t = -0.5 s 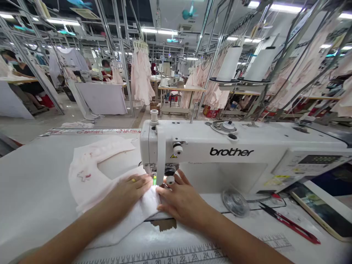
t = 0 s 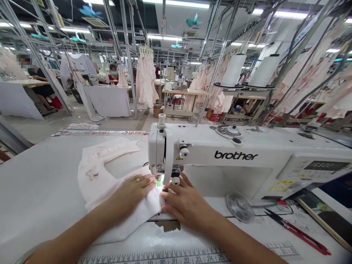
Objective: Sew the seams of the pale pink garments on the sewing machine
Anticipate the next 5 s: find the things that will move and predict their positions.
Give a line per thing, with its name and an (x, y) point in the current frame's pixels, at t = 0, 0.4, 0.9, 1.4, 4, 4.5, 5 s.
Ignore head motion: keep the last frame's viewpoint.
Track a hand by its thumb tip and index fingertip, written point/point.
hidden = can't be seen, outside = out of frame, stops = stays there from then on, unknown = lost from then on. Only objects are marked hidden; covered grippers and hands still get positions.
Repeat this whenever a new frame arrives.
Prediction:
small pale pink ruffled bodice piece: (110, 185) (114, 195) (111, 235) (120, 237) (112, 255) (112, 255) hidden
large pale pink printed fabric panel: hidden hidden hidden hidden outside (40, 208) (68, 213)
left hand: (143, 189)/(158, 185) (122, 170)/(127, 163) unknown
right hand: (162, 207)/(162, 202) (162, 209)/(160, 203) (157, 215)/(150, 205) (167, 194)/(161, 194) unknown

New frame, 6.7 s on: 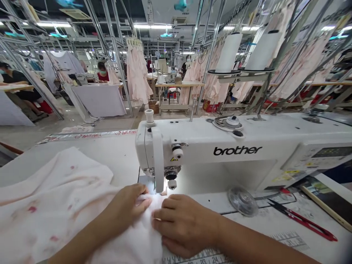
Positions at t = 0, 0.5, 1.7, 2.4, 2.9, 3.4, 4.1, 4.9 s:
large pale pink printed fabric panel: (74, 205) (74, 207) (81, 208) (77, 217) (84, 210) (77, 207) (82, 209) (78, 209)
left hand: (150, 197)/(148, 202) (146, 196)/(147, 198) (148, 186)/(144, 189) (131, 224)/(135, 225) (142, 238)/(161, 230) (149, 201)/(159, 199) (138, 193)/(140, 198) (139, 207)/(150, 202)
right hand: (162, 239)/(158, 227) (160, 222)/(159, 214) (164, 209)/(163, 197) outside outside/(172, 262) (161, 223)/(163, 224) (159, 251)/(166, 239) (160, 219)/(154, 216)

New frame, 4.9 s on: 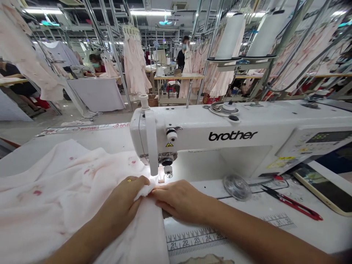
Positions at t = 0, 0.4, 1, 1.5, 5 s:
large pale pink printed fabric panel: (77, 194) (83, 193) (84, 193) (78, 192) (39, 235)
left hand: (137, 193)/(148, 188) (140, 198)/(151, 196) (144, 204)/(156, 203) (141, 198)/(158, 192) unknown
right hand: (157, 203)/(151, 201) (165, 214)/(171, 215) (163, 215)/(166, 211) (162, 195)/(160, 189) outside

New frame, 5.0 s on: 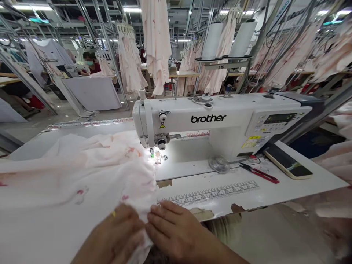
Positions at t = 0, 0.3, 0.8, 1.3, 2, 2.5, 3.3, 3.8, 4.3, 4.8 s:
small pale pink ruffled bodice piece: hidden hidden hidden hidden hidden hidden (160, 203) (159, 200) (144, 196) (149, 198)
large pale pink printed fabric panel: (74, 187) (73, 185) (83, 176) (93, 166) (96, 166) (95, 167) (92, 165) (91, 163) (87, 156) (93, 160)
right hand: (152, 232)/(150, 228) (152, 229)/(158, 229) (161, 225)/(158, 228) (159, 215)/(164, 215) (157, 202)/(162, 202) (158, 201)/(164, 203) (157, 178)/(155, 178) (157, 180)/(156, 183) (156, 167)/(160, 171) (158, 167)/(157, 165)

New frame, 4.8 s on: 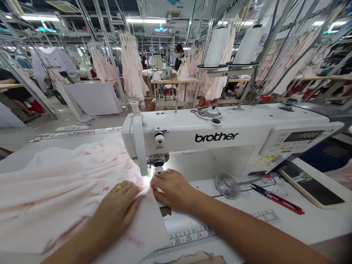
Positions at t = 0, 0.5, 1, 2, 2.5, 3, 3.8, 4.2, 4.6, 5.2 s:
small pale pink ruffled bodice piece: (140, 236) (129, 229) (140, 239) (136, 228) (134, 216) (142, 212) (147, 213) hidden hidden hidden
large pale pink printed fabric panel: (71, 187) (70, 184) (76, 186) (68, 184) (71, 181) (71, 179) (69, 184) (69, 181) stops
left hand: (140, 197)/(140, 198) (139, 185)/(133, 196) (150, 196)/(149, 199) (135, 195)/(152, 191) (139, 185)/(149, 185) (136, 188)/(147, 186) (146, 197)/(147, 203) (131, 193)/(147, 186) (141, 195)/(142, 202) (142, 192)/(148, 194)
right hand: (154, 190)/(153, 188) (152, 191)/(154, 195) (161, 204)/(159, 206) (154, 191)/(155, 187) (155, 188)/(156, 184) (154, 194)/(158, 192) (155, 218)/(156, 211) (153, 211)/(153, 200) (155, 212)/(150, 204) (156, 204)/(155, 200)

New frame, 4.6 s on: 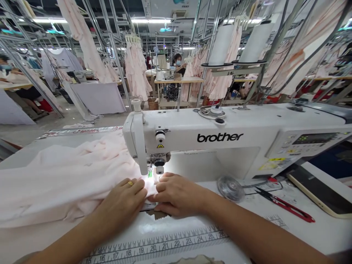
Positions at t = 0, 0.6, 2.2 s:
left hand: (142, 194)/(143, 201) (143, 191)/(148, 193) (137, 185)/(151, 177)
right hand: (155, 212)/(151, 203) (156, 204)/(155, 200) (155, 189)/(157, 183)

